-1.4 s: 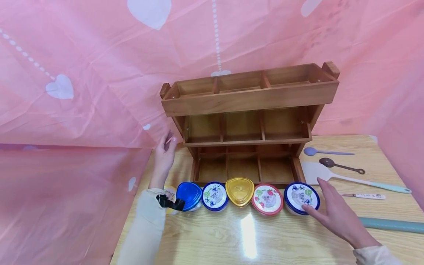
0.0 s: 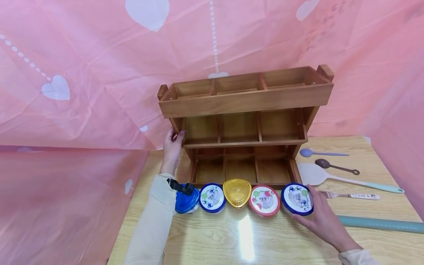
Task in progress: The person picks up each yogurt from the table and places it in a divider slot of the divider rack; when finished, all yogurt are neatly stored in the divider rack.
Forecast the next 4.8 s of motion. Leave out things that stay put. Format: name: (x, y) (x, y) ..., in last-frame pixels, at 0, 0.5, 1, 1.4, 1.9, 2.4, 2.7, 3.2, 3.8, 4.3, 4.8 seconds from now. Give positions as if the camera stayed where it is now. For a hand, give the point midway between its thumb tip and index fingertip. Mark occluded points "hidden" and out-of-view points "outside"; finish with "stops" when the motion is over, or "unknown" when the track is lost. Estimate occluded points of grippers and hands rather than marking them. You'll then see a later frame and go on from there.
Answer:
blueberry yogurt cup with round blue-rimmed lid: (297, 199) (297, 199) (297, 198) (297, 198) (298, 199) (303, 197) (303, 191) (298, 181) (292, 170) (286, 166) (282, 166)
right hand: (306, 200) (304, 200) (304, 199) (305, 199) (306, 199) (310, 197) (312, 191) (306, 180) (300, 169) (293, 165) (289, 165)

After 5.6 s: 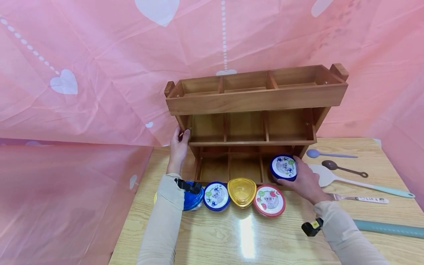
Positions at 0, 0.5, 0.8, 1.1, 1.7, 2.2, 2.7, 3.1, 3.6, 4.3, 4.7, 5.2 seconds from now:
right hand: (293, 168) (293, 168) (292, 169) (294, 170) (293, 181) (289, 190) (283, 196) (280, 199) (276, 200) stops

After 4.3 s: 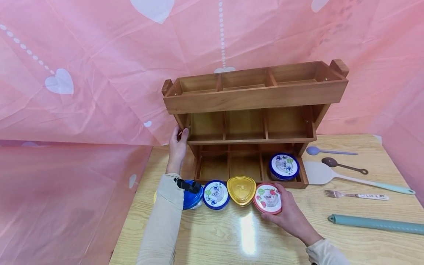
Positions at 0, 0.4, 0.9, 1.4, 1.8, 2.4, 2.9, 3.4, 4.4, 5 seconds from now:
strawberry yogurt cup with round red-rimmed lid: (268, 199) (268, 199) (268, 198) (271, 199) (276, 199) (283, 192) (286, 186) (281, 181) (272, 173) (263, 167)
right hand: (275, 198) (275, 199) (275, 199) (277, 198) (282, 198) (290, 193) (294, 187) (290, 180) (280, 173) (271, 167)

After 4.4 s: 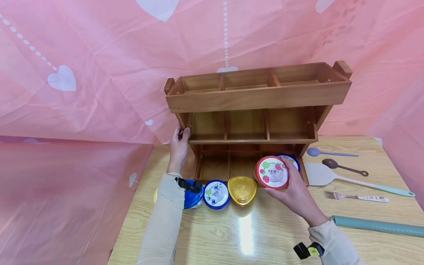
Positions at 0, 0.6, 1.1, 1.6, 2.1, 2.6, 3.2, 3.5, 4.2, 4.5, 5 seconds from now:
strawberry yogurt cup with round red-rimmed lid: (273, 173) (264, 167) (259, 163) (253, 161) (249, 159) (247, 160) (245, 161) stops
right hand: (281, 173) (272, 167) (266, 164) (260, 160) (257, 158) (256, 159) (253, 160) (252, 162) (252, 162) (252, 162) (257, 160)

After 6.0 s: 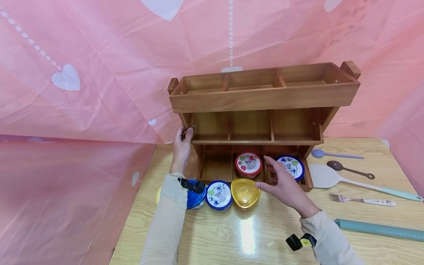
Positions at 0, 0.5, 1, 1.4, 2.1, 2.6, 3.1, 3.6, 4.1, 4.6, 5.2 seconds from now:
right hand: (267, 171) (269, 181) (269, 186) (265, 190) (260, 192) (255, 191) (253, 192) unknown

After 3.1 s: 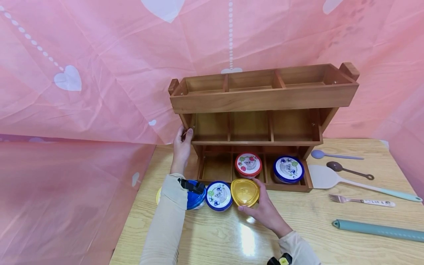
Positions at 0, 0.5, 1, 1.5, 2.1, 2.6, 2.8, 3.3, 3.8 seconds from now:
yogurt cup with triangular gold lid: (245, 192) (246, 193) (246, 193) (249, 193) (251, 191) (249, 189) (248, 187) (243, 184) (236, 179)

